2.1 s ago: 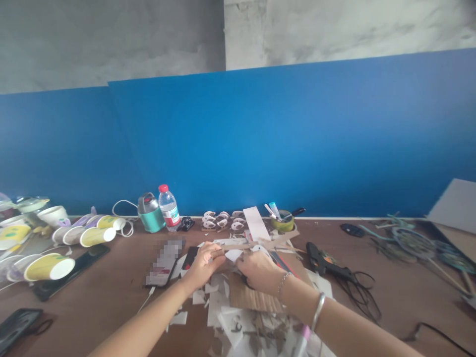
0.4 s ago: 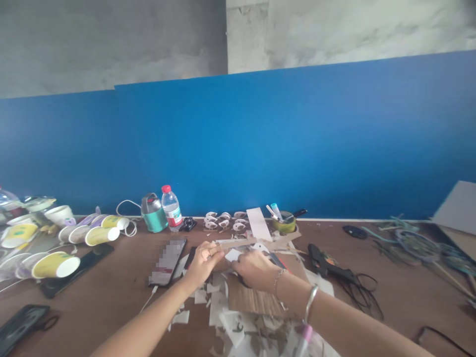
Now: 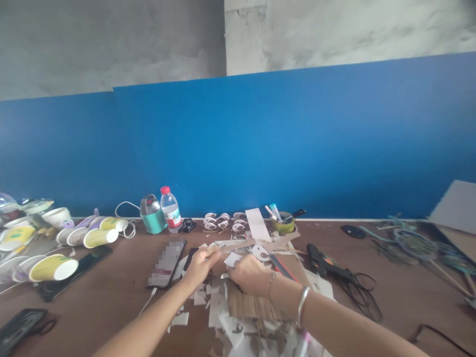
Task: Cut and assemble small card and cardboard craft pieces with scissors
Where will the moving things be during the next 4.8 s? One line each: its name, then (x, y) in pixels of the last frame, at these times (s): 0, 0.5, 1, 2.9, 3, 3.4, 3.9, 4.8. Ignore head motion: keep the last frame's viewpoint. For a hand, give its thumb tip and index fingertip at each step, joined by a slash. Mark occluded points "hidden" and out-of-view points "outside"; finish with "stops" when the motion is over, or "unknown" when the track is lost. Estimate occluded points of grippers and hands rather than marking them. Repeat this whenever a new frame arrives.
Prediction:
black-handled scissors: (237, 257) (254, 248) (268, 241) (252, 258) stops
small brown cardboard piece: (232, 248) (236, 245) (253, 253) hidden (233, 236) (234, 236) stops
left hand: (221, 252)/(225, 254) (216, 242)/(226, 233) (236, 261)/(244, 242) unknown
right hand: (240, 279)/(235, 277) (247, 252)/(246, 260) (256, 248)/(259, 242) (249, 277)/(246, 271) (249, 276)/(247, 270) (251, 279)/(247, 273) (251, 271)/(250, 272) (254, 270)/(255, 271)

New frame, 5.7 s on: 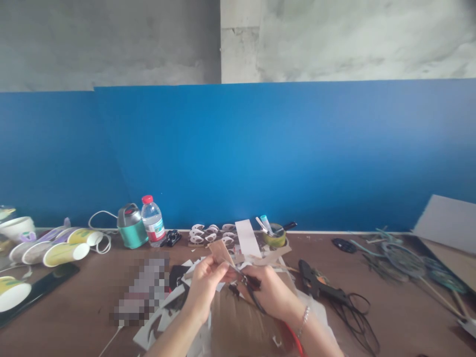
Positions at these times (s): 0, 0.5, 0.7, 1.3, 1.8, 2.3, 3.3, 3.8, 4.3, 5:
black-handled scissors: (241, 276) (240, 274) (239, 274) (241, 276) (241, 278) (242, 280) (244, 280) (246, 283) stops
small brown cardboard piece: (222, 255) (220, 255) (220, 255) (222, 255) (223, 258) (224, 260) (229, 269) (234, 276) stops
left hand: (232, 262)/(228, 268) (230, 262)/(231, 263) (231, 263)/(231, 264) (229, 260)/(228, 251) (233, 264)/(233, 260) (234, 264)/(232, 259) (229, 261)/(228, 260) (234, 266)/(232, 267) (238, 269)/(236, 269) (236, 267)/(236, 267)
right hand: (244, 288)/(247, 293) (241, 289)/(246, 292) (243, 291)/(247, 292) (239, 286)/(241, 292) (239, 291)/(240, 294) (238, 292)/(240, 296) (240, 289)/(240, 297) (238, 294)/(240, 298) (238, 298)/(236, 292) (239, 288)/(238, 291)

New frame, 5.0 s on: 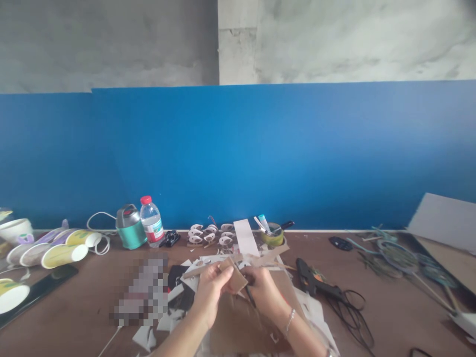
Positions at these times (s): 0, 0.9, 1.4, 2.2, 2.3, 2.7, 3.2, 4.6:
black-handled scissors: (245, 285) (249, 265) (245, 271) (241, 278) stops
small brown cardboard piece: (234, 277) (227, 259) (223, 250) (223, 251) (223, 251) (222, 251) (221, 251) (220, 256)
right hand: (238, 287)/(237, 290) (238, 270)/(244, 277) (239, 288)/(237, 283) (237, 295)/(235, 292) (238, 295)/(235, 291) (236, 293)/(235, 291) (236, 286)/(243, 293) (240, 287)/(240, 295)

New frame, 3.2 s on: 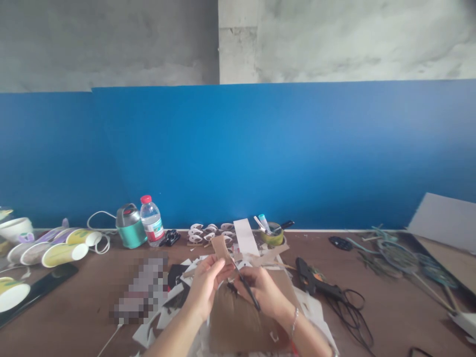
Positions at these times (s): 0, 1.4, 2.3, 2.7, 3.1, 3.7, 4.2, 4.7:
black-handled scissors: (239, 275) (237, 276) (236, 275) (237, 275) (250, 261) (238, 274) stops
right hand: (235, 285)/(243, 292) (239, 286)/(240, 294) (239, 285)/(237, 290) (241, 287)/(234, 289) (241, 269)/(240, 274) (244, 289)/(239, 290) stops

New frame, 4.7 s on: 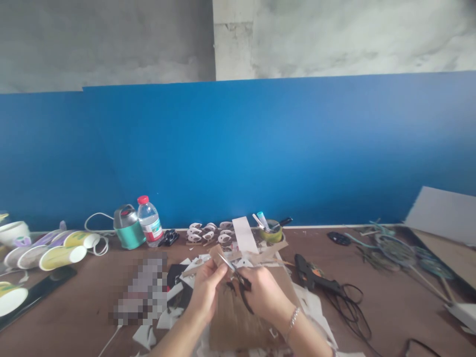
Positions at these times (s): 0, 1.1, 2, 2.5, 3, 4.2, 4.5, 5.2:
black-handled scissors: (236, 273) (237, 270) (246, 265) (240, 276) stops
small brown cardboard piece: (218, 254) (218, 255) (226, 262) (217, 249) (219, 250) stops
left hand: (229, 264)/(230, 263) (228, 262)/(227, 262) (231, 259)/(237, 263) (223, 254)/(221, 263) (229, 260)/(230, 260) stops
right hand: (241, 284)/(237, 288) (237, 280)/(235, 286) (236, 270)/(241, 279) (237, 300)/(232, 291) (237, 291)/(236, 292) (239, 286)/(239, 294) (239, 285)/(240, 293) (237, 287)/(235, 293)

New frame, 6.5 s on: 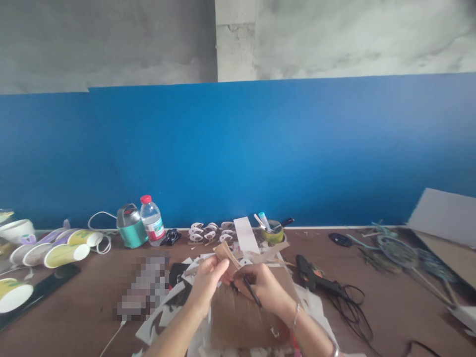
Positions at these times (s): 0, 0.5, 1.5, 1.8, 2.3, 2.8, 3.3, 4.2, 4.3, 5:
black-handled scissors: (243, 277) (244, 278) (244, 280) (244, 281) (246, 280) (248, 282) (250, 267) (263, 253) (263, 252) (242, 276)
small brown cardboard piece: (226, 258) (231, 266) (234, 271) (235, 273) (238, 277) (237, 276) (236, 274) (213, 244) (213, 244) (224, 249)
left hand: (230, 258)/(231, 265) (232, 260)/(231, 264) (234, 263)/(230, 269) (236, 264)/(231, 271) (238, 268)/(234, 276) (236, 266)/(233, 271) (234, 263)/(234, 271) (219, 250)/(217, 258) (219, 251)/(216, 258) (228, 257)/(223, 263)
right hand: (238, 286)/(233, 288) (241, 293)/(247, 295) (239, 295)/(236, 295) (240, 295)/(235, 295) (243, 295)/(235, 296) (240, 293)/(242, 295) (243, 282)/(249, 285) (253, 251)/(258, 265) (253, 252)/(258, 265) (242, 299)/(237, 290)

